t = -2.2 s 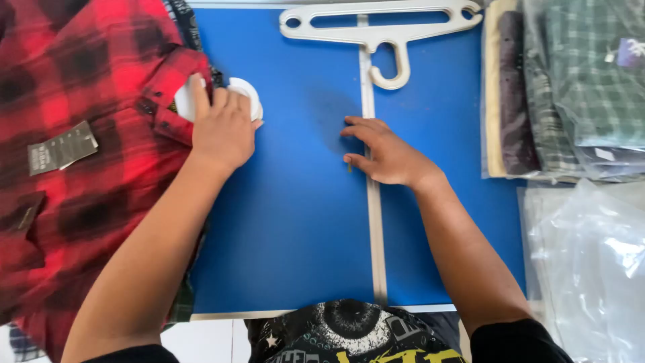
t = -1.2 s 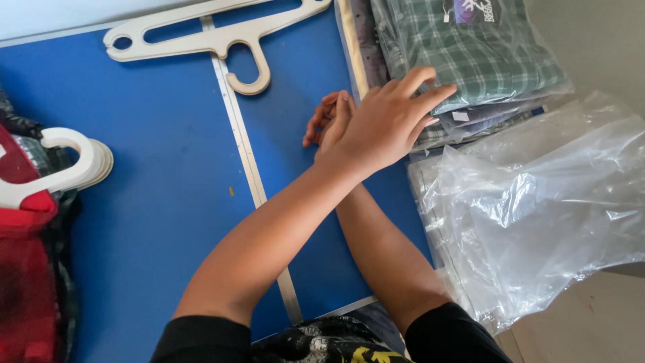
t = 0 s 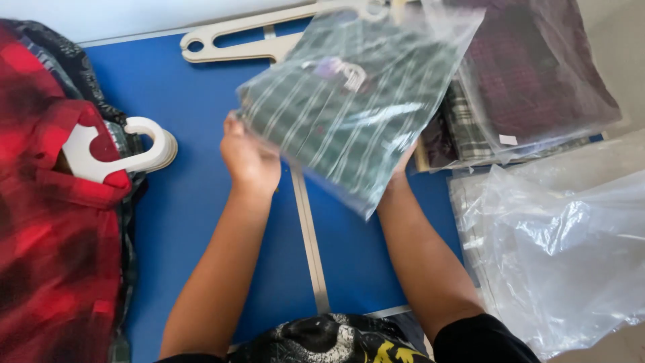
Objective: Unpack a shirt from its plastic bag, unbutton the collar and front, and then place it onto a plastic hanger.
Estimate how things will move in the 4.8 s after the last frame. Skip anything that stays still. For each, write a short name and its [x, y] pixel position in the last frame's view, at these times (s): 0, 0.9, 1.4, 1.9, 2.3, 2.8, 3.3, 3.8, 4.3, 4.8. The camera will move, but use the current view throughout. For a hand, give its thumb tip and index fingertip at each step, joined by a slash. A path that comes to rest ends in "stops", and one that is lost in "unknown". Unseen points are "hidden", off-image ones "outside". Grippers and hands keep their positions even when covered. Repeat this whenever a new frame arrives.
green plaid shirt: [348, 106] [267, 255] [248, 262] [249, 256] stops
clear plastic shirt bag: [355, 106] [277, 248] [254, 256] stops
left hand: [230, 120]/[242, 118] [187, 218]/[178, 190] [328, 161]/[310, 177] [319, 174]/[309, 192] [318, 171]/[311, 187] [316, 159]/[311, 171] [316, 161]/[311, 171] [311, 158]/[313, 170] [311, 159]/[312, 173] [308, 157]/[307, 173]
right hand: [425, 112]/[390, 91] [337, 181]/[335, 178] [335, 186]/[336, 181] [332, 157]/[328, 163] [337, 156]/[332, 166] [330, 163]/[327, 177] [333, 166]/[327, 178] [326, 158]/[321, 172] [329, 157]/[327, 174] [323, 159]/[317, 174]

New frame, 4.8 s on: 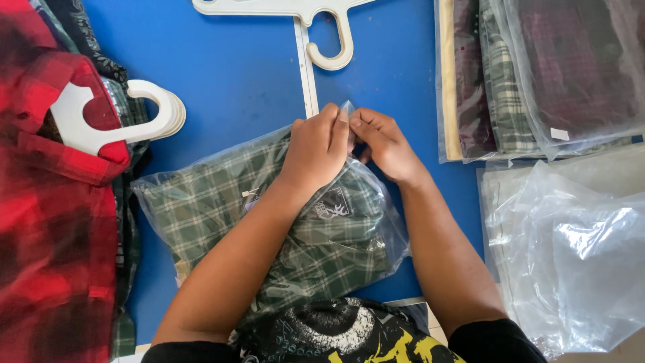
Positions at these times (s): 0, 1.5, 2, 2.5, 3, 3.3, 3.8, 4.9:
green plaid shirt: [274, 217] [275, 218] [279, 217] [285, 214] [289, 213] [293, 211] [291, 207] [294, 225]
clear plastic shirt bag: [280, 214] [284, 214] [289, 215] [294, 212] [297, 212] [300, 207] [295, 201] [296, 209]
left hand: [343, 116]/[339, 134] [359, 123]/[341, 149] [352, 127]/[341, 138] [385, 167]/[380, 165] [385, 157]/[375, 163] [395, 184]/[361, 175] [387, 184]/[355, 185] [367, 162]/[345, 162]
right hand: [355, 120]/[347, 136] [378, 138]/[374, 156] [379, 157]/[378, 180] [386, 158]/[381, 173] [394, 182]/[395, 200] [389, 172]/[387, 188] [393, 168]/[385, 177] [404, 149]/[387, 191]

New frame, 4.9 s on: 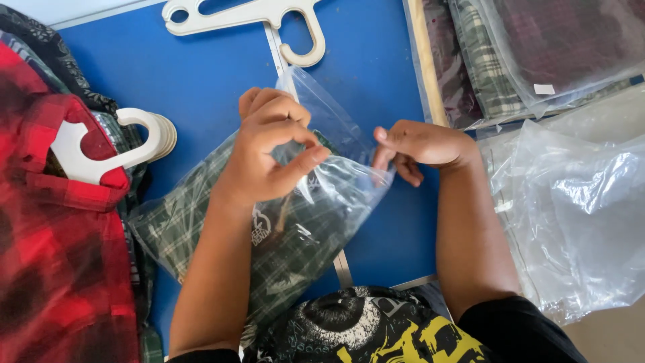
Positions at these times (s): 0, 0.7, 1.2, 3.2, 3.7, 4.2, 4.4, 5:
green plaid shirt: [267, 222] [273, 232] [269, 245] [404, 103] stops
clear plastic shirt bag: [277, 207] [278, 220] [276, 235] [312, 241] [391, 228] [536, 203] [585, 216] outside
left hand: [329, 148]/[312, 153] [222, 239]/[218, 208] [205, 264]/[160, 241] unknown
right hand: [378, 130]/[371, 175] [315, 199]/[305, 133] [308, 213]/[312, 153] [417, 267]/[376, 195] [548, 252]/[496, 230] outside outside outside

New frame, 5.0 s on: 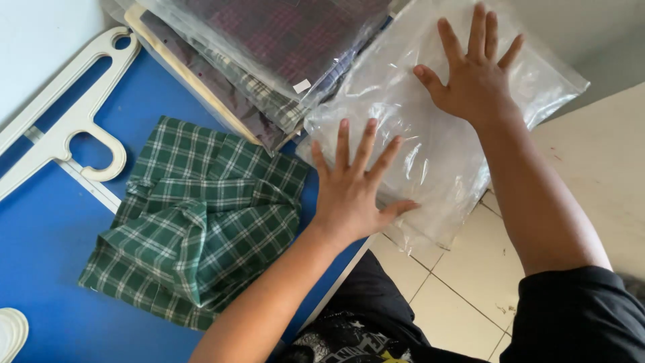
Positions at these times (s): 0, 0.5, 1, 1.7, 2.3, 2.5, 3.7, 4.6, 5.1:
green plaid shirt: [202, 217] [202, 217] [202, 217] [184, 282] outside [154, 359] [182, 322] [301, 323] [178, 286]
clear plastic shirt bag: [433, 126] [423, 132] [309, 244] stops
left hand: [417, 208]/[399, 138] [400, 197]/[372, 138] [351, 244]/[355, 192] [113, 347]/[123, 351] outside outside outside outside outside
right hand: [416, 69]/[444, 20] [423, 69]/[432, 39] [334, 207]/[328, 179] [285, 251]/[235, 246] [328, 258]/[293, 243] [339, 214]/[307, 217] [320, 222]/[317, 238] [379, 129]/[349, 116] [212, 146]/[201, 136]

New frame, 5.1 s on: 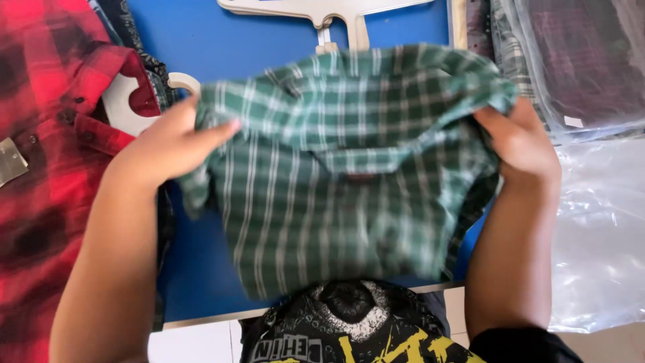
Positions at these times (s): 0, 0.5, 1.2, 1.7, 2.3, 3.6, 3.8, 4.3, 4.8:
green plaid shirt: [348, 171] [322, 105] [317, 107] [330, 106] [325, 120] [328, 160] [328, 160] [339, 174] [337, 176]
left hand: [238, 121]/[232, 125] [229, 29]/outside [270, 143]/[272, 144] [306, 129]/[302, 103] [257, 205]/[263, 172] [231, 338]/[239, 320] [294, 202]/[301, 196] [294, 250]/[287, 213] [291, 124]/[293, 122]
right hand: [473, 102]/[461, 90] [433, 3]/[444, 2] [402, 187]/[378, 148] [405, 160]/[386, 143] [436, 142]/[409, 109] [470, 208]/[440, 225] [427, 138]/[433, 126] [426, 185]/[449, 200] [367, 110]/[358, 81]

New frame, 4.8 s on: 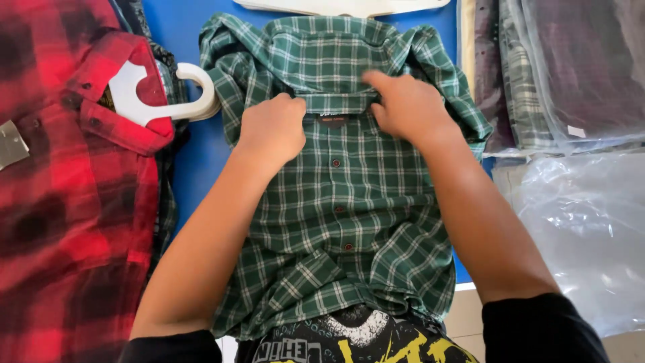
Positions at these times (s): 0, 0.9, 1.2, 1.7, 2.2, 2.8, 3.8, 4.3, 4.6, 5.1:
green plaid shirt: [341, 176] [339, 164] [343, 167] [350, 161] [351, 167] [348, 167] [347, 168] [349, 165] stops
left hand: [297, 123]/[299, 122] [324, 151]/[310, 110] [318, 171]/[308, 146] [341, 67]/[332, 65] [338, 66]/[335, 66] [354, 93]/[360, 98] [356, 79]/[343, 76] [352, 76]/[355, 84] [350, 70]/[352, 81] [351, 75]/[354, 87]
right hand: [373, 112]/[365, 82] [347, 134]/[368, 98] [361, 148]/[376, 124] [370, 80]/[376, 61] [342, 92]/[343, 80] [365, 80]/[362, 91] [373, 72]/[367, 76] [370, 82]/[361, 82] stops

